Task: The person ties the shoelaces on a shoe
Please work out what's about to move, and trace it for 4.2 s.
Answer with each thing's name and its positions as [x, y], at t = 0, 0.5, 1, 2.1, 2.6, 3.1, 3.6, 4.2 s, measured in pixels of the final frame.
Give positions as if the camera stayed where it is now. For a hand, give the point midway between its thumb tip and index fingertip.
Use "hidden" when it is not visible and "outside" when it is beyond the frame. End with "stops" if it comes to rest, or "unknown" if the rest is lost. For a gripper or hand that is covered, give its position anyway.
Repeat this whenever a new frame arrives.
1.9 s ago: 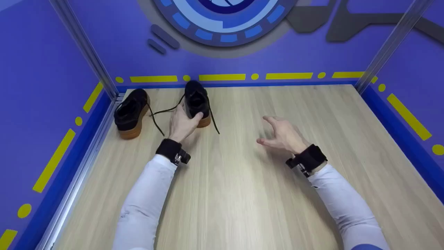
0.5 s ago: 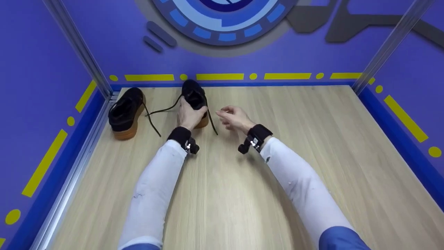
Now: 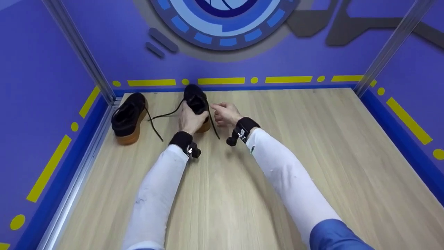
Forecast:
black sneaker with gum sole: [197, 106] [196, 105] [197, 106] [203, 110] [207, 113] [213, 116] [218, 120] [225, 125]
black shoelace: [196, 97] [196, 97] [196, 97] [201, 102] [205, 104] [212, 108] [216, 111] [223, 116]
left hand: [199, 108] [201, 109] [201, 111] [207, 116] [211, 119] [217, 122] [222, 127] [226, 132]
right hand: [214, 109] [206, 107] [207, 109] [213, 113] [217, 117] [223, 120] [229, 124] [236, 129]

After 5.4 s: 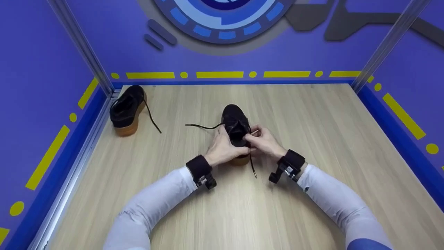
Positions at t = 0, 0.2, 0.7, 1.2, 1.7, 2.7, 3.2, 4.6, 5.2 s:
black sneaker with gum sole: [237, 131] [239, 134] [242, 138] [242, 139] stops
black shoelace: [235, 120] [237, 122] [239, 126] [240, 126] [240, 126] [241, 125] [241, 121] [245, 114] [247, 106]
left hand: [239, 138] [241, 141] [245, 146] [245, 143] [239, 130] [239, 127] [240, 125] [242, 108] [248, 108]
right hand: [249, 137] [251, 140] [254, 144] [255, 140] [258, 138] [256, 127] [249, 119] [256, 99] [247, 96]

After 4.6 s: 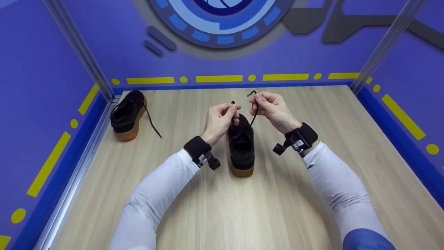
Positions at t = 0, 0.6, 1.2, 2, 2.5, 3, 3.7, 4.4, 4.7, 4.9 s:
black shoelace: [244, 118] [246, 110] [245, 108] [244, 107] [243, 109] [241, 111] stops
left hand: [241, 111] [248, 111] [248, 114] [251, 114] [246, 112] stops
right hand: [255, 103] [246, 99] [240, 99] [242, 103] [251, 118] [250, 118] [245, 127] [244, 128] [246, 127] [245, 116]

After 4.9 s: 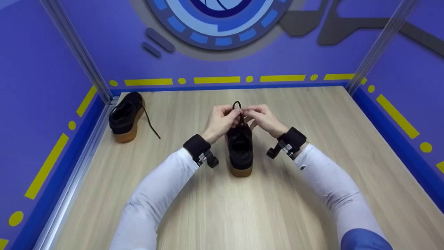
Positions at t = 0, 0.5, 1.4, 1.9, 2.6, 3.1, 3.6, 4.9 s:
black shoelace: [241, 114] [243, 110] [241, 113] [243, 111] [241, 114] [241, 117] [242, 119] [240, 127]
left hand: [243, 115] [245, 116] [245, 119] [245, 117] [232, 103] [225, 100] [225, 101] [211, 109]
right hand: [244, 116] [248, 108] [243, 114] [245, 112] [259, 94] [261, 94] [267, 94] [279, 101]

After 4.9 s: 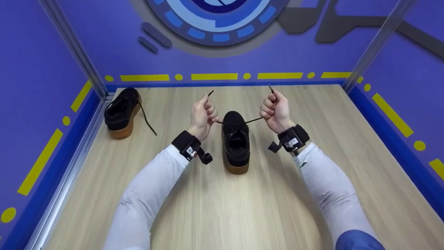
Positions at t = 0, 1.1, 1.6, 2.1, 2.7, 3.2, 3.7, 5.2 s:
left hand: [208, 105] [204, 109] [202, 113] [199, 115] [204, 115] [221, 120] [229, 138] [234, 139]
right hand: [276, 98] [276, 110] [277, 113] [278, 115] [275, 118] [270, 116] [250, 134] [250, 136]

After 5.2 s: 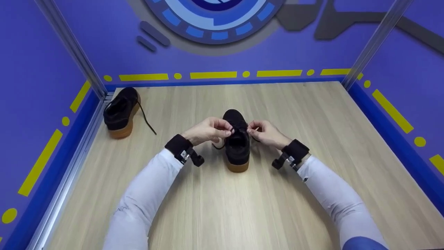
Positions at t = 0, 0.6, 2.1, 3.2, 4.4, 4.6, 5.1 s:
black shoelace: [237, 129] [239, 127] [241, 126] [242, 122] [235, 117] [233, 117] [230, 117]
left hand: [234, 138] [239, 131] [240, 124] stops
right hand: [250, 134] [250, 135] [258, 131] [262, 108] [223, 89] [215, 94] [202, 108]

